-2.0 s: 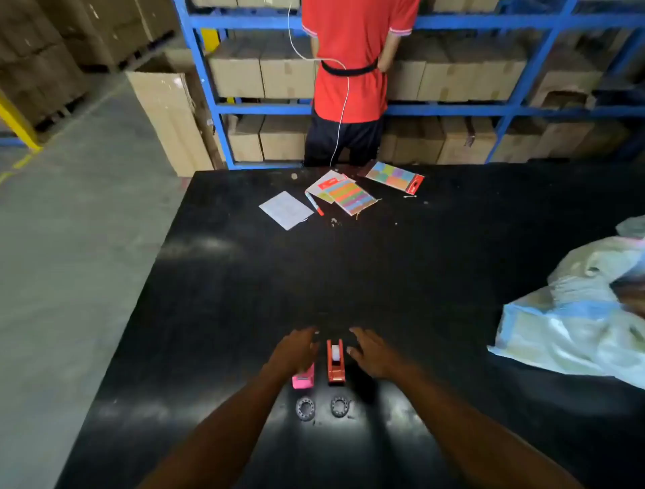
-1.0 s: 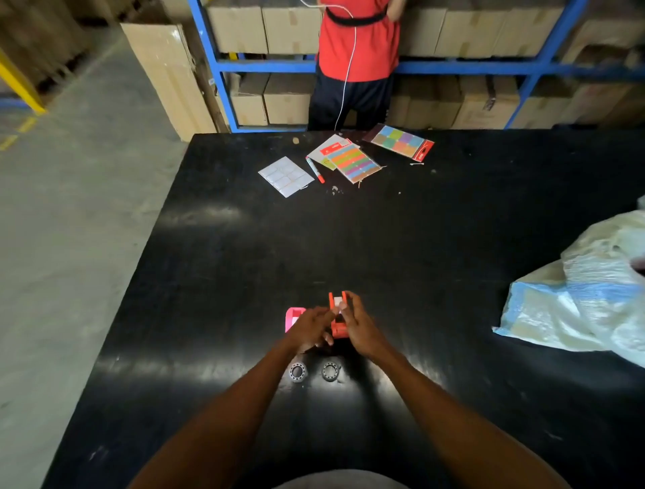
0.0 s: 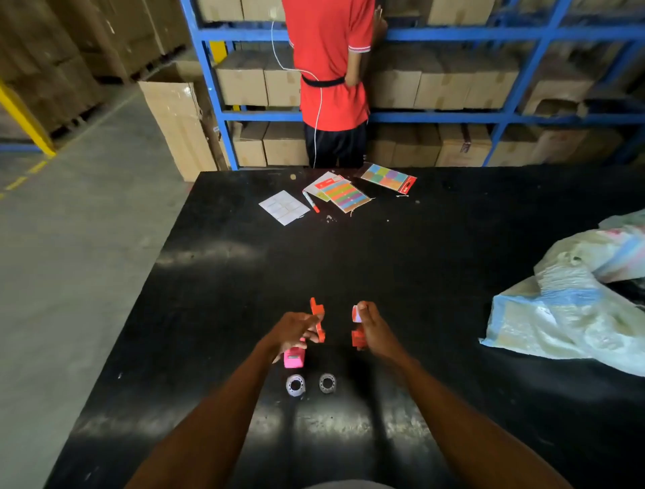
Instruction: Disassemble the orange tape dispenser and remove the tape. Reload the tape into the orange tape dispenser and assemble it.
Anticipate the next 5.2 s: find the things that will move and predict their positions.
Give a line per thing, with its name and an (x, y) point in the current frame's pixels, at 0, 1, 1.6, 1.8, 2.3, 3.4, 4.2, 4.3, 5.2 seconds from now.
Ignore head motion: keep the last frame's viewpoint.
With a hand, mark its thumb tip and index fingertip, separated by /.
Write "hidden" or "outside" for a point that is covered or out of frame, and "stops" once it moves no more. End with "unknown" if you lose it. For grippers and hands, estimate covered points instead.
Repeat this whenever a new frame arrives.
orange tape dispenser main body: (359, 329) (359, 331) (362, 343) (364, 352) (385, 345) (362, 368) (348, 364) (347, 362) (366, 341)
orange tape dispenser side piece: (317, 319) (329, 329) (328, 333) (328, 333) (328, 333) (328, 333) (328, 333) (328, 333) (336, 337)
small white tape roll: (357, 314) (355, 322) (358, 333) (360, 341) (355, 396) (359, 391) stops
small clear tape roll: (328, 383) (328, 383) (328, 383) (328, 383) (328, 383) (338, 384) (336, 356) (343, 352) (362, 330)
left hand: (321, 316)/(321, 331) (340, 348)/(317, 328) (354, 354)/(362, 325) (357, 352)/(359, 335) (363, 396)/(353, 391) (342, 391)/(338, 380) (339, 345)/(336, 355) (347, 342)/(342, 351) (340, 338)/(326, 343)
right hand: (357, 302)/(353, 311) (363, 314)/(353, 312) (365, 326)/(358, 321) (365, 334)/(358, 330) (387, 328)/(381, 325) (361, 352)/(356, 347) (346, 341)/(338, 346) (348, 342)/(340, 346) (370, 323)/(361, 322)

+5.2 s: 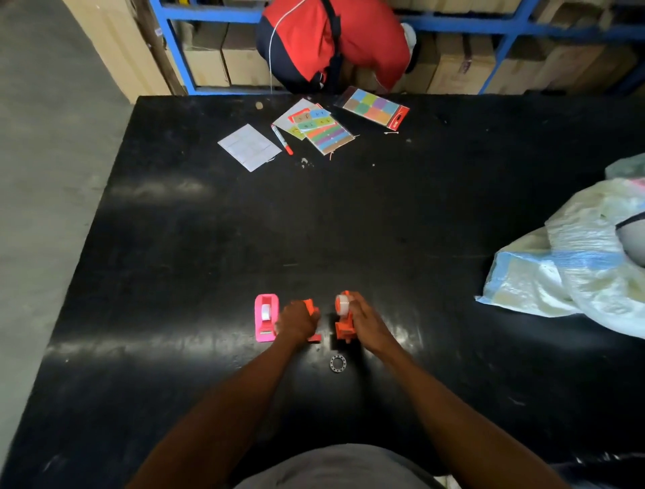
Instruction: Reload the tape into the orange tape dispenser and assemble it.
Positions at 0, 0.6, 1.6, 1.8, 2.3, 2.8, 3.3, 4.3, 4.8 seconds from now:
orange tape dispenser main body: (346, 319) (332, 326) (312, 338) (309, 336) (303, 328) (293, 328) (292, 333) (282, 321) (285, 311)
orange tape dispenser side piece: (311, 320) (313, 333) (293, 359) (290, 358) (283, 351) (274, 345) (273, 352) (261, 336) (268, 326)
small clear tape roll: (342, 305) (329, 313) (309, 326) (307, 323) (298, 317) (293, 315) (294, 320) (275, 309) (285, 298)
left hand: (317, 311)/(303, 315) (313, 321)/(318, 321) (303, 327)/(310, 333) (301, 322)/(309, 331) (296, 321)/(311, 325) (285, 298)/(313, 314) (287, 301)/(306, 328) (271, 296)/(293, 309) (274, 297)/(298, 306)
right hand: (351, 298)/(340, 296) (336, 299)/(324, 300) (318, 307)/(310, 318) (316, 304)/(310, 316) (313, 298)/(309, 281) (295, 330)/(289, 302) (293, 324)/(296, 311) (286, 319)/(283, 319) (284, 334)/(286, 331)

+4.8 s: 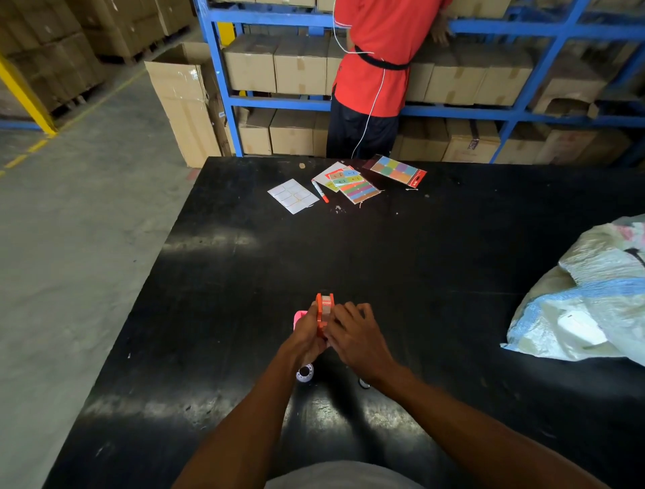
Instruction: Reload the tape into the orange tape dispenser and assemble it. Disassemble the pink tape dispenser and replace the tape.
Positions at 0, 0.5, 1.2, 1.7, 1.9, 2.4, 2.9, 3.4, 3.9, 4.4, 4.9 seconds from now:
orange tape dispenser main body: (326, 315) (335, 318) (342, 324) (346, 322) (346, 324) (334, 320) stops
orange tape dispenser side piece: (319, 313) (327, 317) (334, 328) (339, 327) (338, 328) (335, 326) stops
small clear tape roll: (326, 305) (335, 307) (339, 321) stops
small white tape roll: hidden hidden (303, 325) (303, 325) (303, 325) (303, 325) (303, 325) (303, 320) (303, 316) (301, 319) (317, 367)
left hand: (317, 304)/(337, 314) (327, 301)/(344, 315) (337, 322)/(344, 333) (333, 338)/(340, 332) (332, 339)/(341, 331) (283, 320)/(292, 315) (291, 348)/(291, 311) (297, 351)/(300, 306) (291, 328)/(292, 307) (294, 326)/(296, 320) (290, 329)/(293, 327)
right hand: (328, 328)/(330, 326) (352, 306)/(348, 302) (342, 319)/(338, 313) (350, 324)/(341, 318) (354, 329)/(346, 328) (334, 317)/(329, 321) (303, 330)/(305, 320) (302, 326)/(303, 320) (307, 320)/(308, 318) (298, 321)/(300, 319) (314, 378)/(318, 363)

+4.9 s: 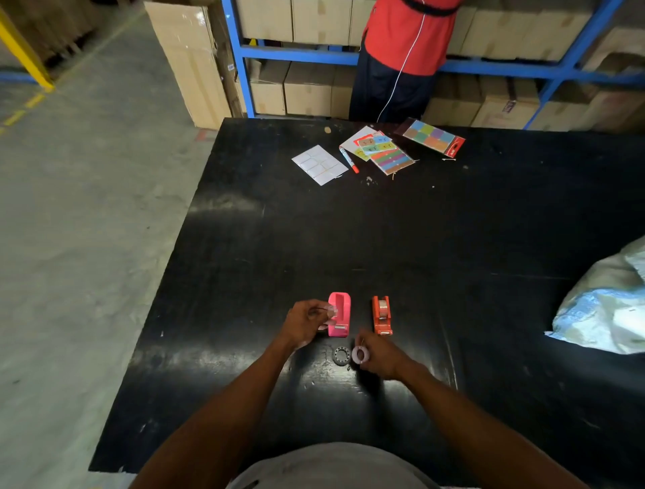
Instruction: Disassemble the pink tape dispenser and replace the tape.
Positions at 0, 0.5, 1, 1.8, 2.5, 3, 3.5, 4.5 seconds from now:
small white tape roll: (360, 354) (360, 376) stops
small clear tape roll: (341, 356) (341, 356) (338, 354) (342, 323) (338, 316) (339, 314) (345, 314) (342, 308)
left hand: (330, 315)/(334, 312) (332, 320)/(333, 315) (323, 319)/(323, 315) (326, 314)/(328, 310) (329, 321)/(331, 317) (332, 318)/(330, 311) (332, 317)/(332, 314) (329, 317)/(331, 297)
right hand: (356, 365)/(359, 349) (346, 393)/(358, 365) (333, 363)/(338, 347) (337, 337)/(342, 315) (339, 323)/(335, 312) (340, 318)/(337, 303) (339, 323)/(342, 308) (338, 309)/(341, 302)

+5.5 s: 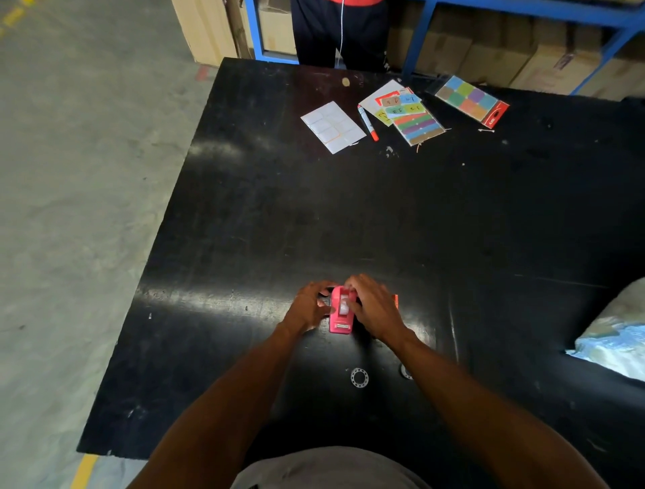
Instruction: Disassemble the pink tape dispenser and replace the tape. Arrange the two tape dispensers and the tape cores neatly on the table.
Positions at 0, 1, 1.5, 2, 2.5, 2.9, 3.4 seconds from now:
small white tape roll: (406, 371) (406, 371) (406, 371) (406, 371) (409, 369) (401, 376) (319, 321)
small white tape roll: (360, 378) (360, 378) (360, 378) (360, 378) (360, 378) (360, 378) (291, 317)
left hand: (335, 312)/(336, 287) (334, 312)/(335, 286) (332, 314)/(335, 290) (334, 311)/(336, 285) (362, 364)/(356, 354) (365, 393)/(367, 374) (294, 332)/(289, 304)
right hand: (346, 300)/(346, 293) (343, 305)/(347, 306) (343, 336)/(347, 337) (343, 345)/(341, 342) (402, 375)/(409, 365) (404, 388)/(403, 376) (320, 329)/(320, 314)

